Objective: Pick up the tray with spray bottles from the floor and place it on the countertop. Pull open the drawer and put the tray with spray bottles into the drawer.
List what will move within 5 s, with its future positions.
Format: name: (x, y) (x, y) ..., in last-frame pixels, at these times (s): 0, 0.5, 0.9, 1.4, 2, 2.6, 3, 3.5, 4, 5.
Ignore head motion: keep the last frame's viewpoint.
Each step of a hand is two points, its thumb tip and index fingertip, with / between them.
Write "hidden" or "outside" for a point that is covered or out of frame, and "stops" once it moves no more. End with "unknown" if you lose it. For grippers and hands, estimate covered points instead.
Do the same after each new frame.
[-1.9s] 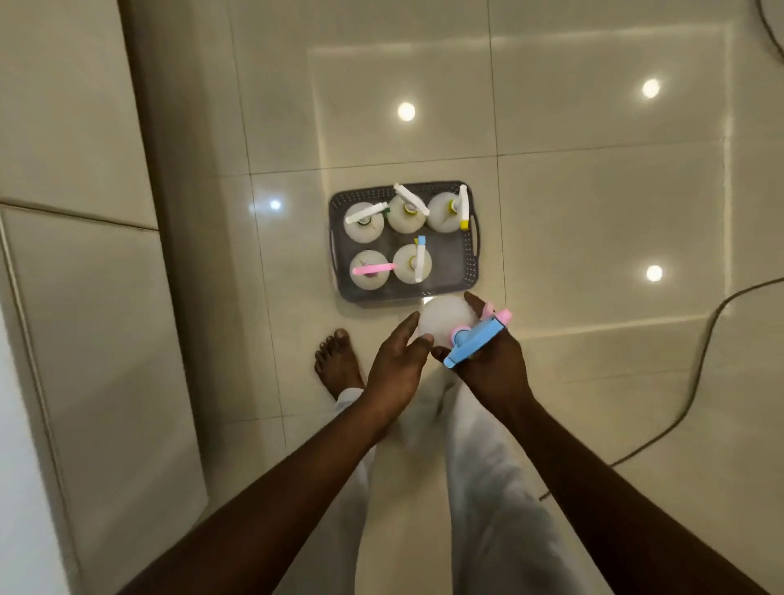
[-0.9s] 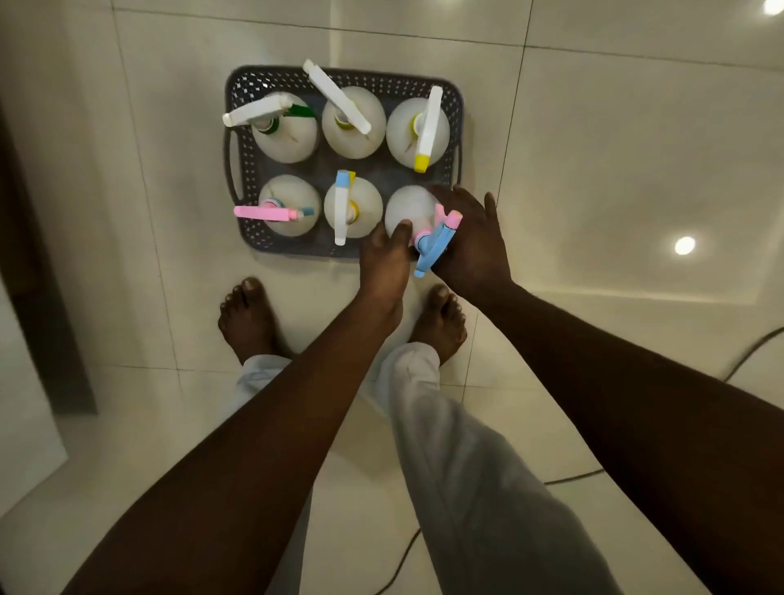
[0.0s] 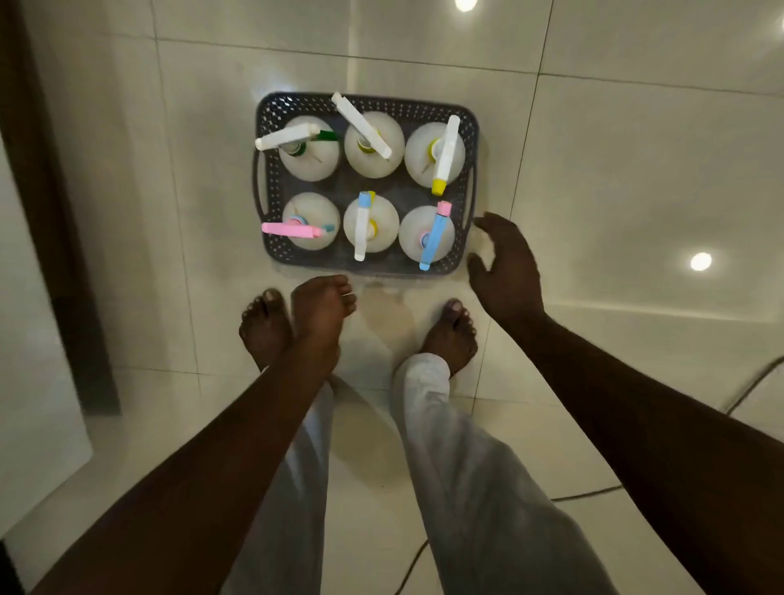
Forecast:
spray bottle with blue head and pink nozzle: (429, 233) (429, 233) (425, 244) (315, 320) hidden hidden outside outside outside outside
gray perforated tray with spray bottles: (365, 185) (365, 185) (359, 191) (113, 235) hidden outside outside outside outside outside
left hand: (342, 286)/(349, 281) (249, 185)/(252, 177) (247, 200)/(255, 190) outside unknown
right hand: (474, 260)/(480, 223) (472, 190)/(462, 187) (464, 209)/(455, 200) (393, 126)/(367, 120) unknown

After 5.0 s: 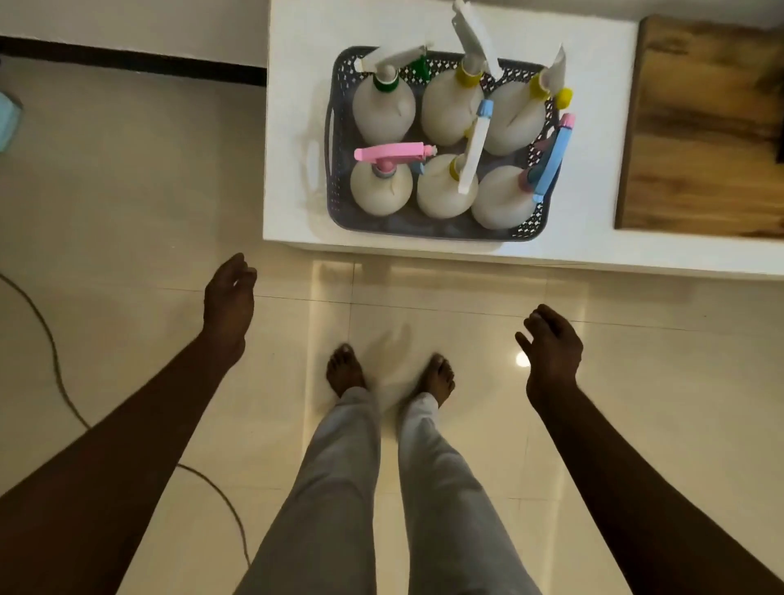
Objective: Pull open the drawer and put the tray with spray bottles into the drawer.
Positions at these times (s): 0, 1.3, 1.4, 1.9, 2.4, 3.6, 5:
spray bottle with blue head and pink nozzle: (512, 191) (512, 191) (512, 191) (512, 191) (512, 191) (512, 222) (464, 355)
gray perforated tray with spray bottles: (441, 145) (441, 145) (441, 145) (441, 145) (441, 145) (438, 176) (418, 321)
white drawer: hidden (431, 287) (431, 296) (427, 329) (428, 342) stops
left hand: (255, 273)/(248, 259) (275, 318)/(267, 314) (274, 335)/(265, 329) (269, 402)/(259, 390) (261, 400)/(250, 387) (330, 177)/(340, 170) (342, 321)/(346, 315)
right hand: (530, 321)/(535, 311) (565, 333)/(586, 327) (564, 350)/(582, 343) (558, 409)/(575, 402) (566, 402)/(585, 392) (565, 188)/(555, 180) (495, 327)/(492, 319)

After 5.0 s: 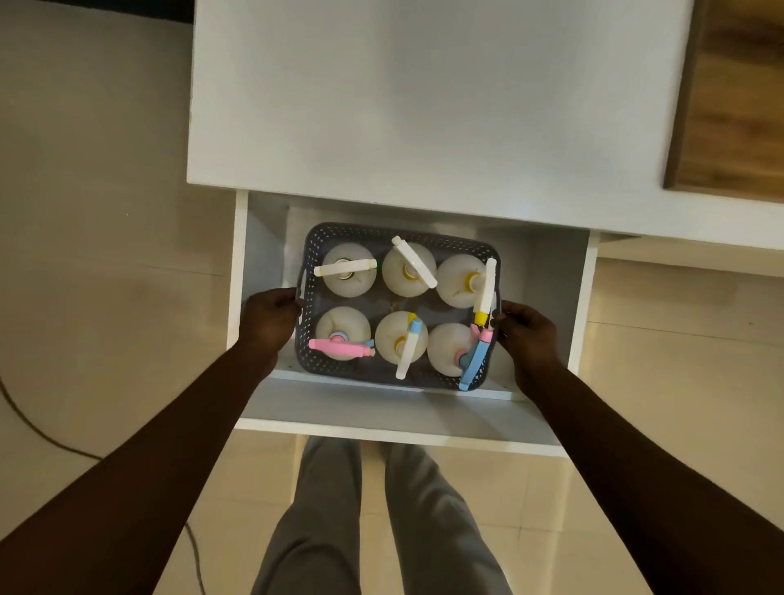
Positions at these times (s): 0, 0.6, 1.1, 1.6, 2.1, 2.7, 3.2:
spray bottle with blue head and pink nozzle: (457, 352) (454, 342) (452, 337) (455, 333) (455, 333) (464, 247) hidden
gray perforated tray with spray bottles: (399, 307) (403, 304) (401, 297) (403, 294) (403, 294) (407, 237) hidden
white drawer: (404, 337) (404, 337) (404, 337) (404, 337) (402, 323) (405, 266) (410, 227)
left hand: (301, 301)/(308, 294) (318, 302)/(325, 298) (317, 300)/(324, 295) (208, 396)/(191, 369) (203, 411)/(197, 399) (206, 304)/(201, 297) (186, 201)/(199, 211)
right hand: (497, 318)/(494, 308) (494, 314)/(491, 306) (492, 311)/(488, 301) (576, 421)/(585, 401) (574, 437)/(575, 445) (592, 335)/(591, 340) (621, 254)/(612, 261)

